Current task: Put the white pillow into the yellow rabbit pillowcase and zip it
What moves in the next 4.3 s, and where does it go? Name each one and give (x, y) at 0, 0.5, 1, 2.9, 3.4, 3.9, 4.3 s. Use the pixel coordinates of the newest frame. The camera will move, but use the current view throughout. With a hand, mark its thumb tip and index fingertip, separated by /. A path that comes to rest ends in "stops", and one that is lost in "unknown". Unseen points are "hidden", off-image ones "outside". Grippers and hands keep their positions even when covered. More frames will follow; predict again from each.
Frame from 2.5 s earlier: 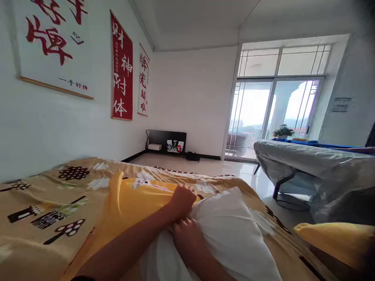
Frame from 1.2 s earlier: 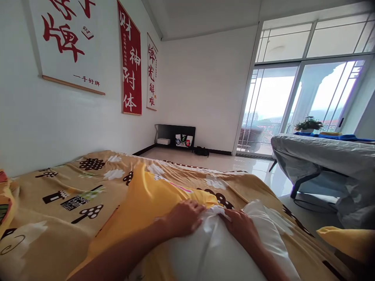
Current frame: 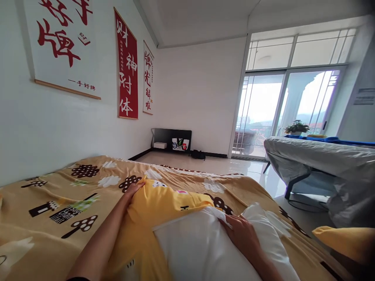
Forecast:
white pillow: (220, 246) (228, 237) (222, 227) (189, 162) (185, 192) (182, 215) (182, 215)
yellow rabbit pillowcase: (151, 215) (149, 200) (145, 214) (157, 196) (170, 189) (181, 183) (177, 179)
left hand: (147, 180)/(144, 187) (144, 151)/(139, 146) (183, 238)/(184, 234) (193, 203)/(185, 187) unknown
right hand: (221, 219)/(221, 226) (221, 189)/(220, 181) (240, 280)/(220, 248) (206, 141)/(196, 125) unknown

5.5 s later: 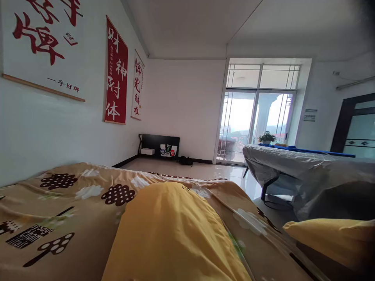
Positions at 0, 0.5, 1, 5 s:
yellow rabbit pillowcase: hidden (167, 234) (188, 211) hidden

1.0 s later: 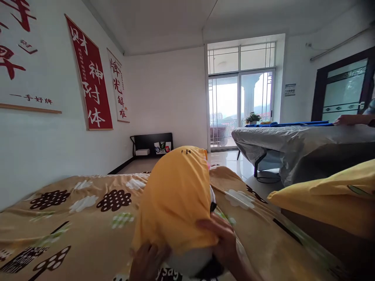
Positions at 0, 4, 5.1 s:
white pillow: (190, 259) hidden (186, 222)
yellow rabbit pillowcase: (175, 201) hidden (167, 189)

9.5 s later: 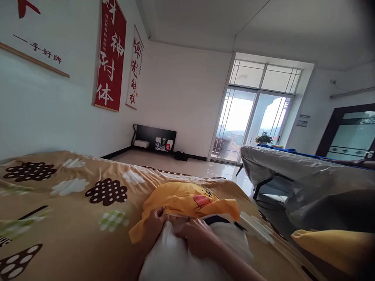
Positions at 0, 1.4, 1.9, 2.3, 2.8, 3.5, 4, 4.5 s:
white pillow: hidden (223, 262) (239, 275) (230, 265) (231, 268) (258, 266) (264, 252) (276, 265)
yellow rabbit pillowcase: (185, 201) (186, 209) (195, 212) (195, 204) (199, 206) (223, 196) (221, 190) (261, 201)
left hand: (167, 216)/(171, 217) (185, 236)/(188, 231) (197, 247)/(196, 245) (179, 219)/(176, 223) (187, 232)/(192, 221) (236, 221)/(241, 218) (246, 226)/(248, 226) (270, 233)/(275, 216)

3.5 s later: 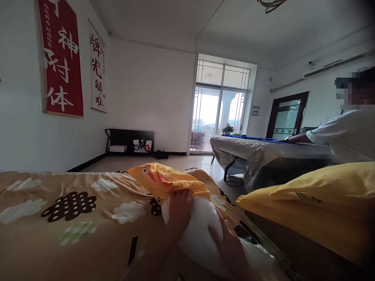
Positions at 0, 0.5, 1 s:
white pillow: (198, 228) (205, 217) (209, 223)
yellow rabbit pillowcase: (170, 182) (170, 178) (192, 179)
left hand: (183, 200)/(189, 197) (193, 201)/(195, 201) (204, 202)/(208, 188)
right hand: (213, 225)/(216, 209) (191, 221)/(187, 210) (211, 209)/(209, 202)

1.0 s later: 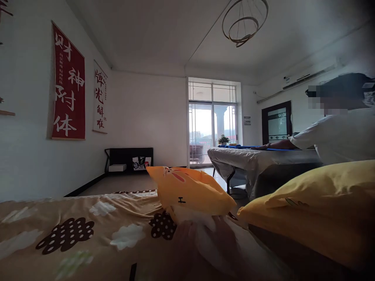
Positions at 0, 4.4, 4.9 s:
white pillow: (208, 238) (138, 280) (125, 274)
yellow rabbit pillowcase: (187, 194) (123, 236) (116, 221)
left hand: (200, 216)/(203, 202) outside (114, 251)/(121, 252)
right hand: (209, 224)/(207, 217) outside outside/(132, 254)

